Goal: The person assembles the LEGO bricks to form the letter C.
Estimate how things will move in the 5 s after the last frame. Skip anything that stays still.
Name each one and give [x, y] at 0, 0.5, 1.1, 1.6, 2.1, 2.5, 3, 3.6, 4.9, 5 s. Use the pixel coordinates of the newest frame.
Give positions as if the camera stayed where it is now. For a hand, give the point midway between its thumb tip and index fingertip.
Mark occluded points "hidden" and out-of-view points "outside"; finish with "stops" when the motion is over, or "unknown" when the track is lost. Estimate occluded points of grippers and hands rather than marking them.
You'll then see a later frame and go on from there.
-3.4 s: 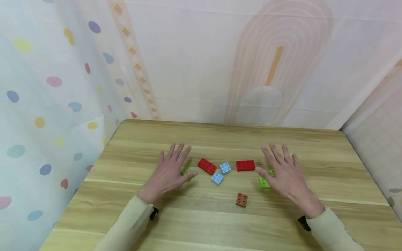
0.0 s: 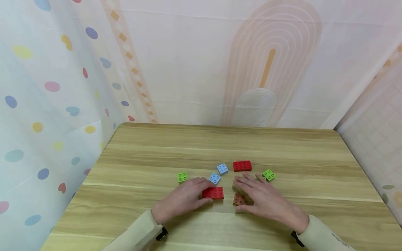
long red brick: [214, 193] [219, 198] [220, 199] [220, 199] [219, 199] [219, 199] [219, 199] [219, 199] [225, 200] [225, 200]
brown square brick: [239, 199] [238, 199] [239, 197] [237, 194] [232, 195] [230, 197] [230, 198] [230, 198] [236, 199] [236, 199]
left hand: [204, 193] [210, 198] [211, 199] [211, 200] [208, 199] [207, 199] [208, 199] [208, 199] [175, 178] [176, 177]
right hand: [225, 194] [227, 198] [229, 196] [226, 193] [220, 194] [218, 195] [218, 197] [217, 197] [222, 198] [222, 198]

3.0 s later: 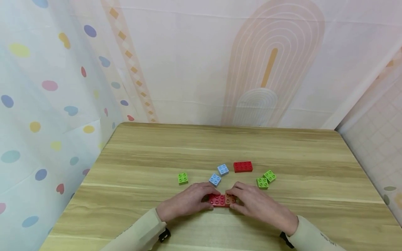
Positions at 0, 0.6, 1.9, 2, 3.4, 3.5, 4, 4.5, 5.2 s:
long red brick: [219, 200] [219, 200] [226, 201] stops
green square brick: [183, 178] [183, 178] [183, 178] [183, 178] [216, 197] stops
left hand: [208, 200] [209, 200] [175, 178] [176, 177] [211, 197] [211, 198] [210, 198] stops
right hand: [219, 198] [217, 199] [223, 199] [223, 199] [223, 199] [223, 199] [223, 199] [222, 200] [229, 193]

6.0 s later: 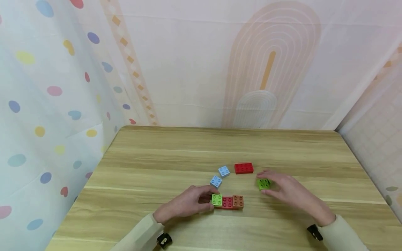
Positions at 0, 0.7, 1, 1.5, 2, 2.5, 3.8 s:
green square brick: [264, 184] [263, 184] [263, 184] [261, 184] [258, 183] [255, 181] [240, 183]
right hand: [249, 183] [250, 184] [251, 184] [250, 183] [247, 182] [244, 180] [228, 183]

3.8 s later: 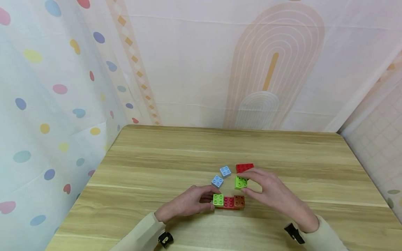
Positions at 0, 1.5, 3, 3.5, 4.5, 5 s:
green square brick: [241, 183] [225, 190] [219, 197] stops
right hand: [229, 182] [214, 190] [208, 196] [207, 197] [207, 199] [210, 194]

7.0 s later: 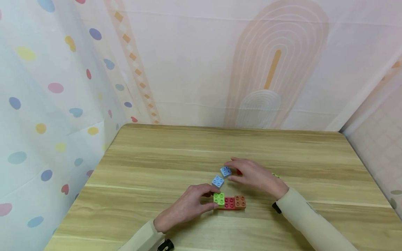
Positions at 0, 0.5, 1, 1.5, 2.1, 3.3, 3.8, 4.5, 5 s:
light blue square brick: [225, 172] [226, 172] [228, 172] [231, 173] [231, 179] [222, 190] [220, 196] stops
right hand: [216, 171] [216, 172] [219, 172] [221, 174] [221, 179] [213, 191] [211, 196] [210, 197] [210, 199]

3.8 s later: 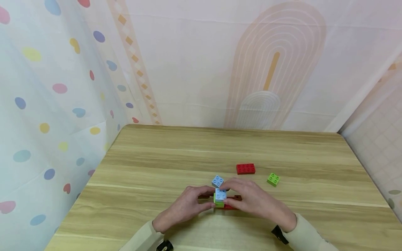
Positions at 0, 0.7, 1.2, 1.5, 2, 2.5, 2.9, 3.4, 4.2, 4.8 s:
light blue square brick: [217, 181] [217, 181] [217, 181] [217, 181] [217, 181] [217, 181] [217, 181] [217, 182] [219, 177] [224, 176]
right hand: [212, 195] [210, 196] [211, 198] [211, 197] [217, 182] [211, 179] [208, 180] [208, 182] [209, 179] [214, 177]

